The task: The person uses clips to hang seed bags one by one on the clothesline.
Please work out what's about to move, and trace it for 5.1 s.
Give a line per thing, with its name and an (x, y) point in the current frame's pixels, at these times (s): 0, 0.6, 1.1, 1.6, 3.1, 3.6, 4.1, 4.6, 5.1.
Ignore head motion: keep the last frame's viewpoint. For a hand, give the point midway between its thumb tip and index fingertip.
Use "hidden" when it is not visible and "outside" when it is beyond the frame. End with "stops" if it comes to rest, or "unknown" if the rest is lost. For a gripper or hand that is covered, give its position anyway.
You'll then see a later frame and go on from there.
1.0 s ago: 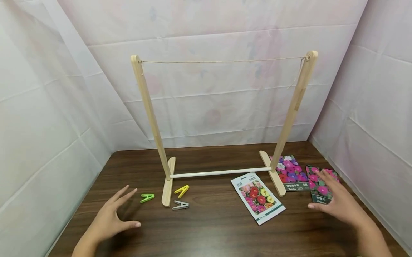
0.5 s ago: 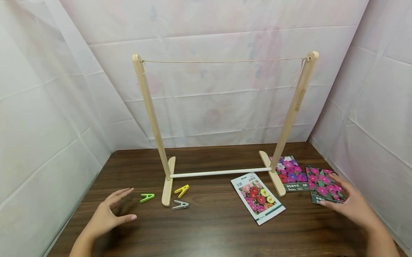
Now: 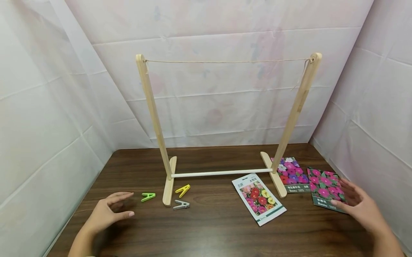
green clothespin: (149, 196) (149, 196) (149, 196) (149, 197) (147, 196) (147, 195) (150, 193) (155, 189) (163, 187)
green seed packet with pink flowers: (327, 189) (328, 190) (328, 189) (322, 189) (323, 190) (323, 190) (320, 183) (307, 177) (294, 172)
left hand: (126, 204) (130, 198) (136, 197) (140, 197) (137, 199) (138, 196) (140, 193) (145, 190) (153, 188)
right hand: (332, 189) (342, 194) (340, 198) (338, 201) (336, 204) (340, 203) (336, 199) (323, 193) (309, 184)

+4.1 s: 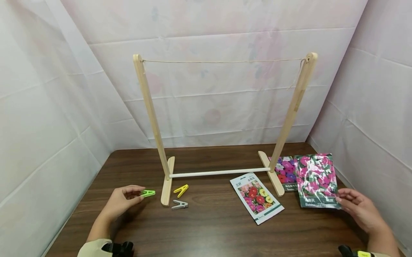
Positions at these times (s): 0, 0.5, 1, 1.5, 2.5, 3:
green clothespin: (148, 193) (154, 189) (161, 187) (166, 185) (171, 170) (184, 159)
green seed packet with pink flowers: (317, 181) (304, 175) (291, 170) (279, 167) (252, 160) (250, 159)
left hand: (138, 194) (143, 191) (151, 188) (156, 185) (164, 169) (178, 160)
right hand: (333, 197) (320, 191) (306, 182) (293, 179) (269, 169) (268, 168)

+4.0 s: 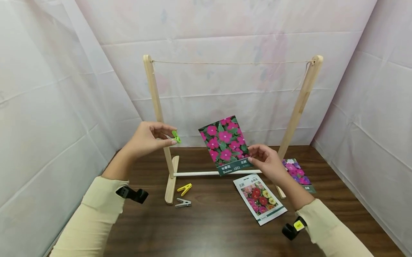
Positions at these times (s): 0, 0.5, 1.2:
green clothespin: (176, 137) (182, 132) (187, 122)
left hand: (170, 137) (175, 131) (180, 121)

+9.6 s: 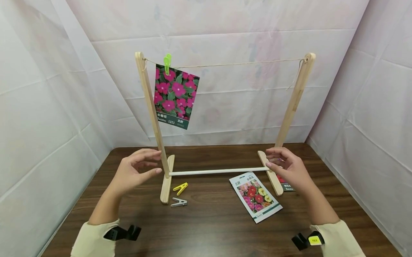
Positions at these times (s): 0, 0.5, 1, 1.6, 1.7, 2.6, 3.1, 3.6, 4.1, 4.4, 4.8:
gray clothespin: (180, 202) (180, 202) (180, 202) (180, 202) (180, 202) (177, 207) (189, 211) (191, 210) stops
seed packet with purple, pink and white flowers: (285, 183) (285, 183) (285, 183) (285, 183) (285, 183) (285, 183) (301, 156) (303, 158) (304, 159) (305, 158) (306, 151)
left hand: (153, 164) (153, 186) (161, 199) (169, 213) (170, 215) (177, 220) (187, 223) stops
right hand: (263, 158) (289, 166) (308, 172) (327, 176) (329, 178) (345, 196) (335, 197) (337, 200) (333, 200) (334, 199) (336, 195)

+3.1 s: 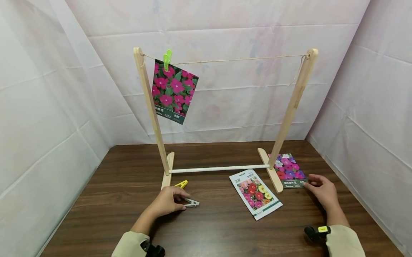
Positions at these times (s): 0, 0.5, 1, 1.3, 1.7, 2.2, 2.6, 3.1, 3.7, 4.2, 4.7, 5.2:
seed packet with purple, pink and white flowers: (290, 171) (290, 172) (290, 172) (291, 171) (293, 170) (293, 170) (293, 169) (298, 168) (302, 167) (303, 168) (305, 169) (296, 168)
right hand: (303, 181) (304, 183) (301, 183) (302, 182) (304, 180) (304, 180) (305, 181) (311, 181) (315, 183) (316, 184) (317, 184) (309, 183)

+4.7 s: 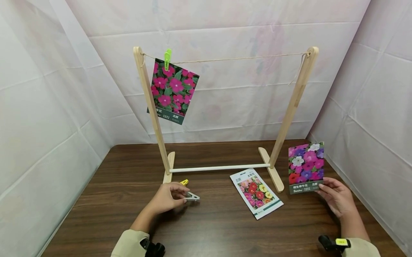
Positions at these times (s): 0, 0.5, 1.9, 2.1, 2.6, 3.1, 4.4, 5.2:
gray clothespin: (192, 197) (192, 196) (202, 178) (205, 175) (210, 170) (212, 164) (212, 147) (215, 132)
seed packet with purple, pink and white flowers: (306, 168) (297, 167) (273, 164) (268, 162) (264, 162) (255, 156) (252, 143) (251, 137)
left hand: (182, 197) (182, 196) (192, 178) (195, 175) (200, 169) (202, 164) (204, 145) (206, 132)
right hand: (318, 183) (310, 182) (288, 178) (285, 177) (279, 177) (270, 168) (268, 155) (267, 148)

